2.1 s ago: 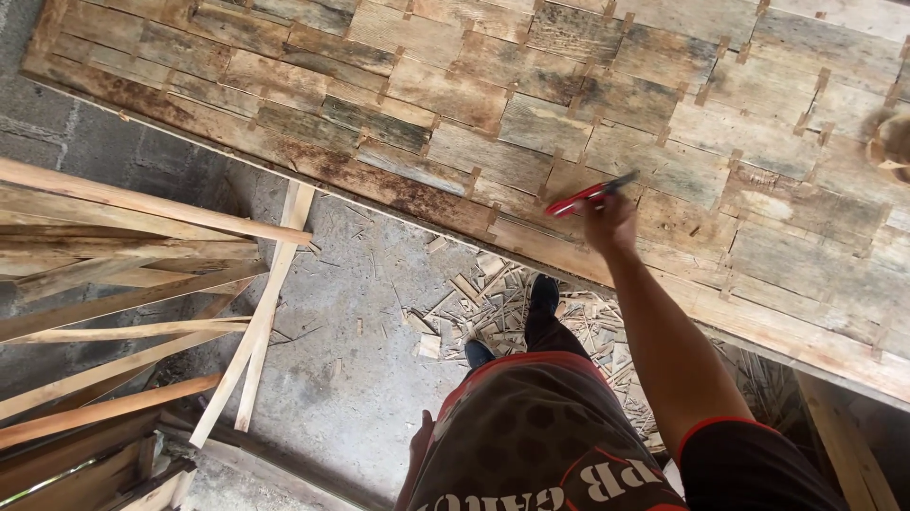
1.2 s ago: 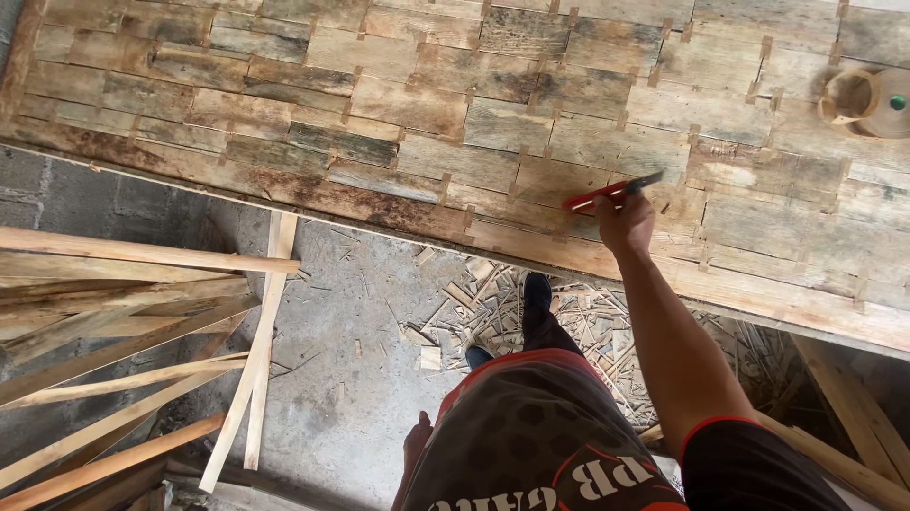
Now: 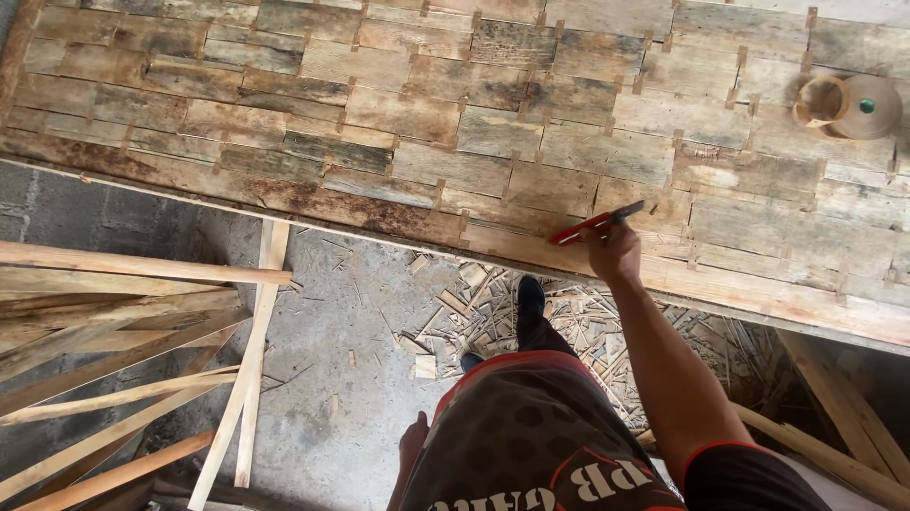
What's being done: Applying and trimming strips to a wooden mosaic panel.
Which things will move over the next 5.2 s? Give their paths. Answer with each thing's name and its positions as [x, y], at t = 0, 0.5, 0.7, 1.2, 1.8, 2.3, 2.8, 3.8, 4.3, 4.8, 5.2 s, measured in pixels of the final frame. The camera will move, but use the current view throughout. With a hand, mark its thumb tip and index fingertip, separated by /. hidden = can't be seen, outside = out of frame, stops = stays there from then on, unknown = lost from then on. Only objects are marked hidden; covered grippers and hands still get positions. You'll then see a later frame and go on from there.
red utility knife: [597, 223] [595, 225] [604, 225] [610, 219] [587, 217] [652, 236] [695, 214] [545, 211] [527, 187] [526, 191] [517, 172]
left hand: [421, 411]/[431, 432] [422, 410]/[430, 432] [421, 409]/[431, 433] [423, 414]/[432, 435] [423, 417]/[432, 438] [438, 374]/[430, 369] [549, 287]/[536, 245] [524, 276]/[500, 244] [519, 278]/[504, 256] [521, 280]/[502, 254] [527, 280]/[505, 260]
right hand: [589, 227]/[598, 232] [583, 229]/[592, 229] [591, 230]/[599, 231] [587, 227]/[596, 229] [580, 221]/[590, 221] [641, 237]/[647, 235] [680, 211]/[687, 212] [536, 219]/[544, 216] [515, 193]/[522, 196] [514, 197]/[520, 199] [505, 177]/[512, 178]

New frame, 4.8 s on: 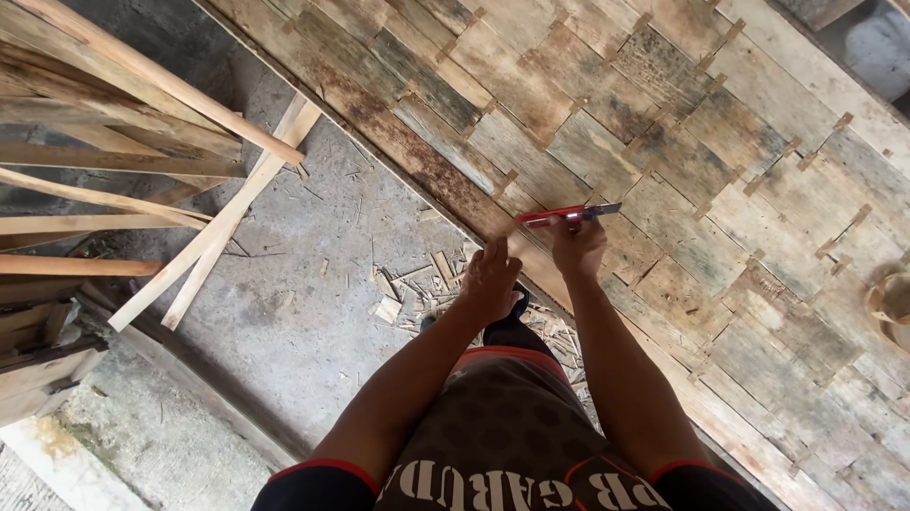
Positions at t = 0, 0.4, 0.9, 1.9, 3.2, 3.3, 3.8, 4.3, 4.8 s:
red utility knife: [569, 214] [569, 189] [549, 170] [612, 207] [765, 330] [773, 352] [768, 391] [772, 402] [780, 393]
left hand: [519, 300]/[513, 266] [526, 303]/[513, 274] [526, 303]/[509, 273] [517, 244]/[504, 211] [606, 256]/[631, 205] [615, 278]/[649, 228] [681, 274]/[702, 224] [692, 295]/[730, 245] [663, 335]/[706, 291]
right hand: [553, 215]/[558, 219] [554, 189]/[560, 193] [535, 175]/[543, 180] [596, 205]/[604, 208] [746, 312]/[743, 323] [754, 333]/[753, 343] [754, 372]/[753, 376] [758, 382]/[752, 389] [767, 374]/[763, 381]

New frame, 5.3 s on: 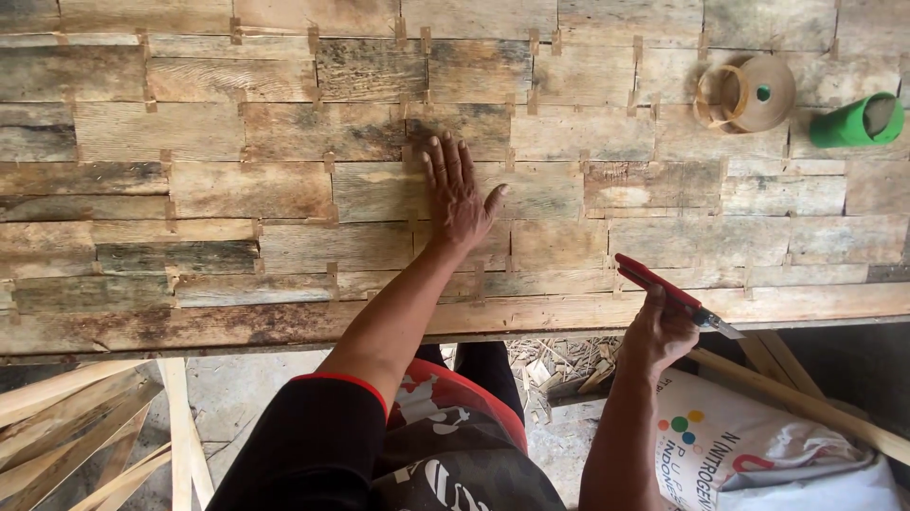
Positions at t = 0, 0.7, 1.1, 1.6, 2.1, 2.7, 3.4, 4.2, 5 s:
red utility knife: [677, 295] [670, 294] [671, 289] [664, 308] [668, 298] [720, 301] [772, 291] [702, 209] [658, 258]
left hand: [512, 191]/[472, 140] [516, 251]/[527, 186] [539, 230]/[563, 173] [552, 91]/[550, 2] [578, 169]/[610, 101] [569, 276]/[616, 226] [654, 373]/[690, 329] [578, 240]/[527, 195] [567, 290]/[512, 251]
right hand: [658, 284]/[656, 288] [653, 283]/[651, 284] [652, 280]/[648, 283] [647, 297]/[649, 300] [654, 287]/[651, 292] [702, 287]/[699, 295] [752, 281]/[750, 290] [680, 209]/[686, 214] [643, 263]/[649, 264]

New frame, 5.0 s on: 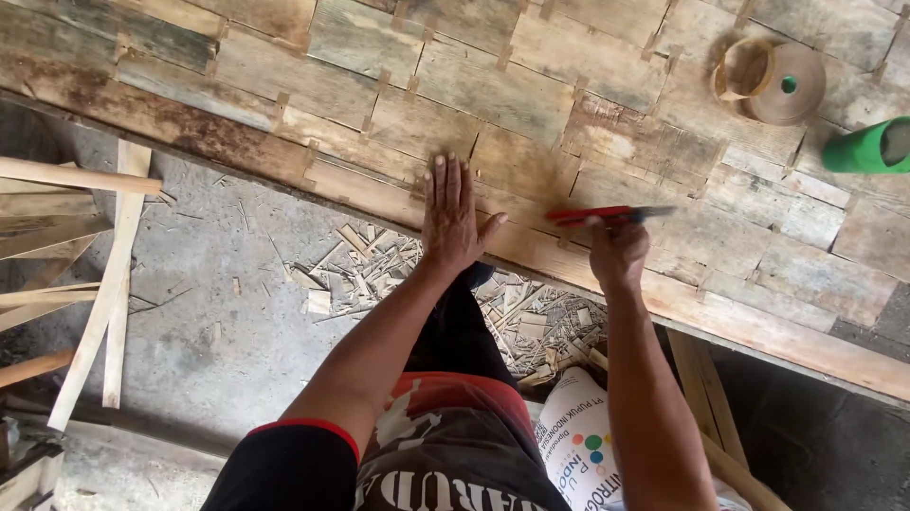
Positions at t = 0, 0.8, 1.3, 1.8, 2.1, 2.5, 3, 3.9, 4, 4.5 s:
red utility knife: [610, 216] [617, 219] [641, 211] [675, 228] [631, 202] [635, 197] [713, 263] [661, 220] [627, 227] [734, 335]
left hand: [508, 219]/[466, 164] [521, 255]/[485, 197] [554, 338]/[564, 276] [573, 311]/[581, 243] [564, 355]/[581, 303] [535, 221]/[498, 163] [572, 195]/[547, 128] [584, 360]/[610, 319] [564, 373]/[589, 333] [583, 305]/[583, 243]
right hand: [594, 218]/[599, 221] [603, 220]/[609, 221] [613, 208]/[618, 213] [649, 219]/[653, 224] [604, 202]/[611, 204] [606, 195]/[608, 201] [692, 255]/[693, 258] [643, 216]/[648, 222] [606, 223]/[612, 231] [713, 320]/[710, 322]

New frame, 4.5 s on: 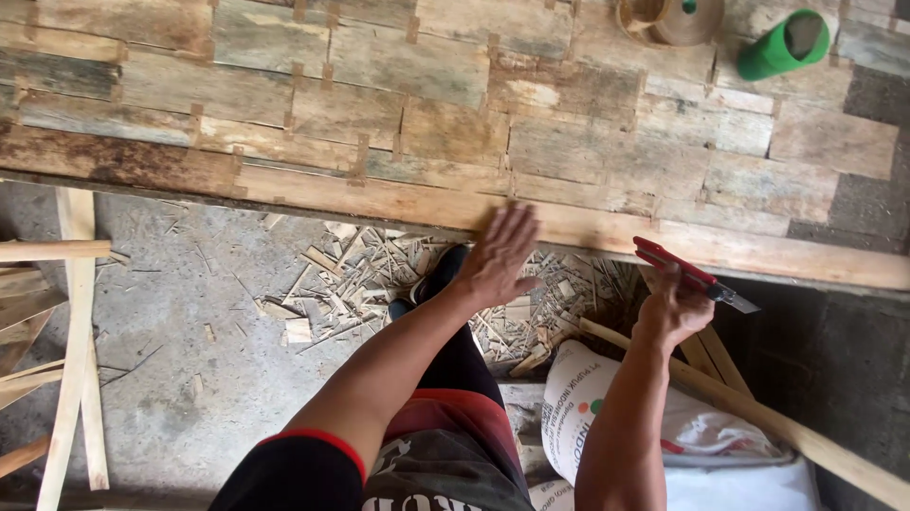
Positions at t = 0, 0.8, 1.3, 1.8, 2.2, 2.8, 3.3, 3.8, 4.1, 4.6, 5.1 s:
red utility knife: [694, 275] [691, 242] [686, 213] [670, 195] [672, 189] [668, 214] [625, 138] [620, 168] [616, 164] [612, 114] [614, 132]
left hand: [545, 276]/[533, 216] [584, 299]/[588, 233] [591, 284]/[585, 226] [616, 290]/[596, 228] [604, 300]/[606, 241] [546, 201]/[501, 159] [610, 291]/[603, 238] [547, 226]/[512, 178] [544, 225]/[513, 177] stops
right hand: [671, 266]/[670, 268] [673, 237]/[685, 237] [664, 215]/[667, 219] [658, 194]/[662, 205] [657, 192]/[658, 200] [652, 215]/[659, 217] [604, 152]/[614, 154] [612, 167]/[618, 171] [602, 179]/[605, 184] [602, 115]/[611, 120] [605, 133]/[616, 136]

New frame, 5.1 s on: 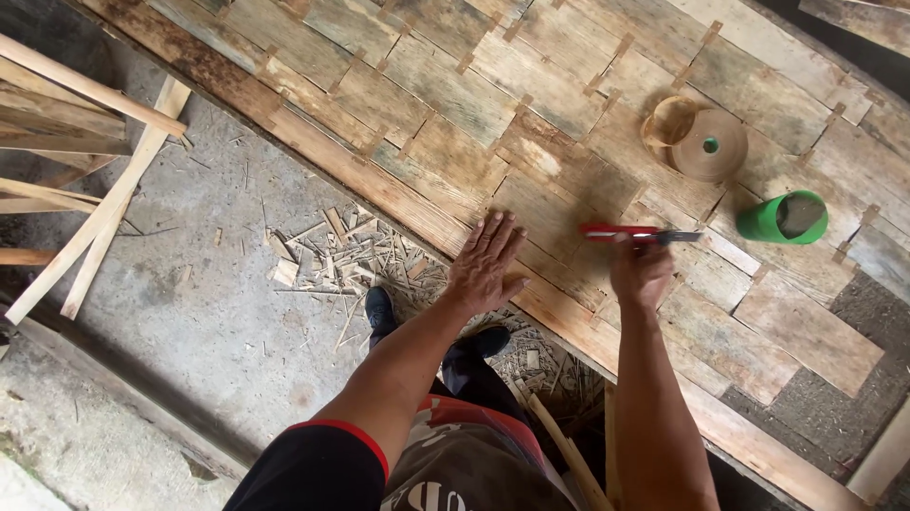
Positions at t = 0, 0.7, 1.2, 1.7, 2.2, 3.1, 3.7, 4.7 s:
red utility knife: [640, 234] [648, 248] [699, 261] [662, 236] [658, 248] [692, 301] [692, 356] [706, 392]
roll of brown paper tape: [707, 145] [707, 145] [707, 145] [707, 145] [707, 145] [707, 152] [627, 89] [490, 46]
left hand: [528, 284]/[521, 230] [518, 283]/[510, 229] [521, 285]/[514, 231] [521, 283]/[517, 230] [522, 285]/[515, 231] [676, 183]/[722, 171] [613, 125]/[643, 105] [743, 263]/[829, 189]
right hand: [631, 231]/[640, 238] [620, 248]/[628, 258] [679, 250]/[684, 260] [651, 231]/[659, 237] [642, 242]/[647, 250] [675, 291]/[678, 297] [674, 342]/[678, 351] [693, 376]/[694, 382]

